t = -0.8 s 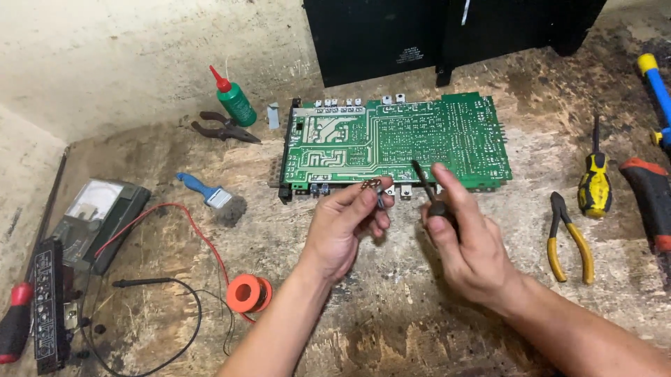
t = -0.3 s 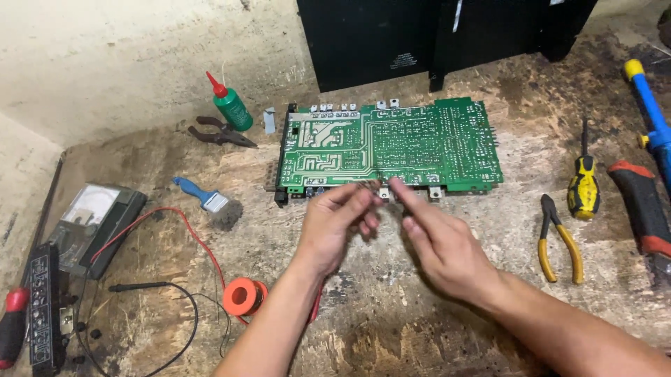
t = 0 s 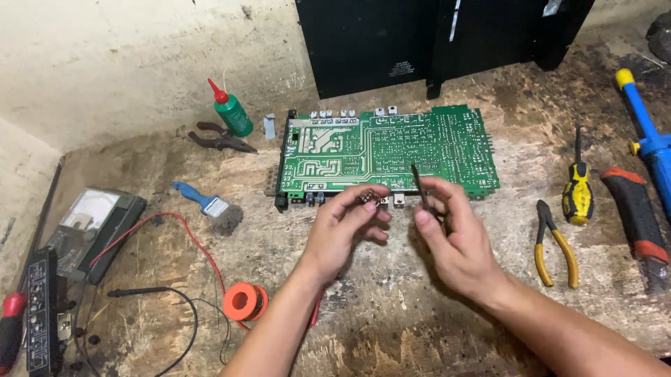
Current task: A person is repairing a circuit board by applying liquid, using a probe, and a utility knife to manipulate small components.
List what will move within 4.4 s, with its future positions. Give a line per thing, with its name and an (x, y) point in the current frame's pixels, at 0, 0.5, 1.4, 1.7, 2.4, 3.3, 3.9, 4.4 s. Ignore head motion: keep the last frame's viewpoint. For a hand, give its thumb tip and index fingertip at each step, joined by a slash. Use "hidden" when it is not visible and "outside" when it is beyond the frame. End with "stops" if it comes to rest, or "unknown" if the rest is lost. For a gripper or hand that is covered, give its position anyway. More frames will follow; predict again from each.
small metal potentiometer: (370, 199) (377, 232) (375, 234) (374, 234) (375, 233) (379, 233) stops
dark-handled thin-bladed tool: (425, 198) (396, 229) (390, 240) stops
left hand: (374, 207)/(385, 190) (372, 237)/(378, 238) (371, 234)/(380, 238) (371, 233)/(380, 238) (370, 233)/(378, 239) (374, 233)/(381, 238) (374, 232)/(379, 237) (378, 229)/(382, 238)
right hand: (425, 216)/(419, 190) (405, 234)/(408, 242) (409, 244)/(396, 247) (407, 247)/(399, 253) (407, 246)/(400, 256) (405, 245)/(395, 250) (404, 246)/(400, 255) (406, 241)/(400, 250)

